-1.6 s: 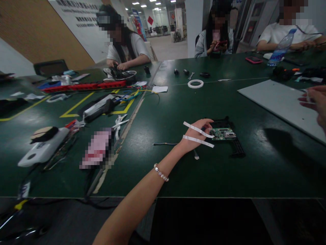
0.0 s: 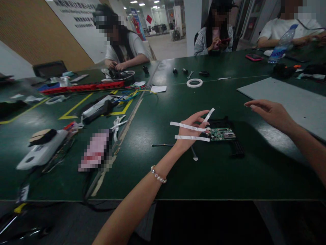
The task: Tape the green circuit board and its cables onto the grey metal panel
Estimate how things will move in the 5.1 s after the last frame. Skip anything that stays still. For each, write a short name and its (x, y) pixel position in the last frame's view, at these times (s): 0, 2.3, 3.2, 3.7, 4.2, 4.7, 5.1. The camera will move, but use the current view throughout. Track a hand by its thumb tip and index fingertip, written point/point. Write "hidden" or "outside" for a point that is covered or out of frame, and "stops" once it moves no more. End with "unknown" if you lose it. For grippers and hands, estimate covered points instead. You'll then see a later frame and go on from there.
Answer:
green circuit board with black bracket and cables: (222, 134) (218, 124) (209, 122) (212, 126) (211, 126) (211, 123) (213, 122)
grey metal panel: (290, 103) hidden (233, 130) (225, 129) (220, 129) (211, 128) (211, 128)
white tape strip: (193, 137) (190, 136) (189, 136) (190, 139) (191, 139) (189, 137) (185, 134)
white tape strip: (189, 127) (191, 122) (189, 123) (191, 127) (190, 126) (190, 126) (184, 121)
white tape strip: (208, 117) (197, 96) (194, 98) (197, 104) (195, 104) (192, 103) (188, 97)
left hand: (209, 124)/(209, 112) (213, 136)/(207, 97) (208, 137)/(202, 101) (206, 141)/(204, 108) (205, 140)/(203, 108) (207, 138)/(201, 107) (205, 128)/(197, 100)

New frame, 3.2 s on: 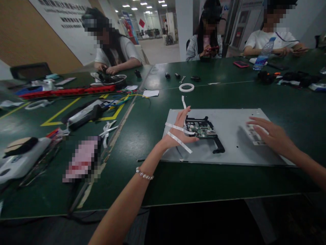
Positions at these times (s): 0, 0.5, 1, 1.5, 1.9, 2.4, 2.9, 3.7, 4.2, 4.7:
grey metal panel: (220, 135) (214, 134) (205, 135) (194, 137) stops
white tape strip: (180, 142) (182, 144) (182, 144) (181, 143) (176, 139) (170, 133) (177, 139) (183, 148) (188, 148) (191, 130)
white tape strip: (180, 129) (183, 132) (182, 132) (182, 131) (175, 127) (168, 122) (178, 128) (185, 134) (189, 136) (192, 120)
white tape strip: (184, 105) (187, 110) (186, 110) (183, 110) (178, 104) (172, 97) (186, 107) (194, 110) (209, 117) (209, 122)
left hand: (198, 142)/(192, 108) (197, 146)/(194, 114) (196, 144)/(193, 114) (198, 143)/(192, 113) (195, 133)/(187, 107) (185, 121)/(180, 98) (193, 129)/(194, 110) (208, 148)/(202, 111) (202, 141)/(203, 115) (206, 120)/(206, 112)
right hand: (254, 134)/(244, 129) (245, 129)/(242, 118) unknown

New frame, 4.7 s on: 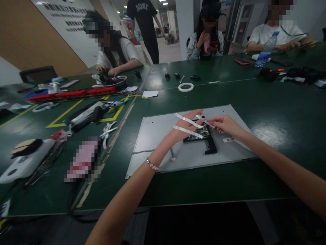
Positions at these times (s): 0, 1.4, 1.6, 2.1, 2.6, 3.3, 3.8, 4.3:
left hand: (203, 121)/(203, 112) (199, 123)/(202, 120) (200, 123)/(202, 120) (199, 124)/(203, 120) (199, 124)/(202, 120) (200, 124)/(201, 119) (199, 122)/(198, 114) (201, 124)/(203, 115)
right hand: (209, 123)/(207, 125) (212, 127)/(209, 124) (214, 130)/(207, 126) (215, 127)/(209, 127) (217, 134)/(208, 132) (218, 144)/(210, 133) (220, 136)/(214, 129) (207, 133)/(201, 131)

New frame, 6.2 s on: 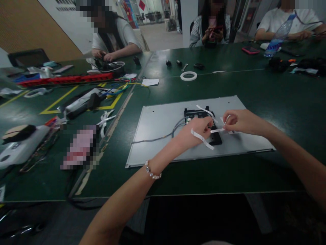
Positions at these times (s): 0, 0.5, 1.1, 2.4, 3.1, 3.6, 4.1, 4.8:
white tape strip: (202, 139) (205, 145) (200, 142) (197, 124) (179, 114) (181, 126) (181, 127) (178, 127)
white tape strip: (218, 130) (218, 131) (212, 135) stops
left hand: (207, 130)/(213, 128) (211, 132)/(211, 129) (203, 132)/(201, 133) (200, 119)/(198, 123) (174, 119)/(173, 115) (175, 122)/(179, 122) (178, 123)/(180, 120) (166, 117)/(170, 113)
right hand: (225, 128)/(225, 125) (222, 128)/(223, 124) (225, 128)/(229, 120) (219, 137)/(214, 136) (193, 126)/(187, 124) (184, 135)/(184, 136) (179, 164)/(177, 139) (207, 176)/(198, 158)

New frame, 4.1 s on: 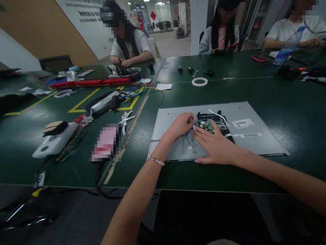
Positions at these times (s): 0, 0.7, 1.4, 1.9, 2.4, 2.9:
left hand: (192, 123)/(194, 121) (181, 118)/(184, 115) (184, 120)/(186, 114) (196, 136)/(191, 123) (194, 140)/(189, 126) (186, 152)/(180, 137)
right hand: (195, 160)/(192, 138) (222, 172)/(213, 155) (268, 185)/(261, 168) (267, 183)/(261, 166) (281, 167)/(271, 154) (241, 153)/(235, 130)

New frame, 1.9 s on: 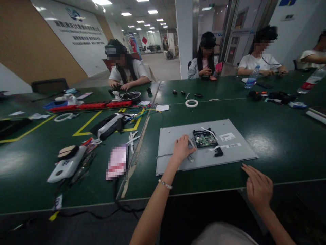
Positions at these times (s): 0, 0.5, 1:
left hand: (195, 149)/(190, 139) (195, 152)/(190, 142) (189, 162)/(184, 151)
right hand: (248, 180)/(243, 168) (253, 166)/(247, 158) (229, 159)/(223, 143)

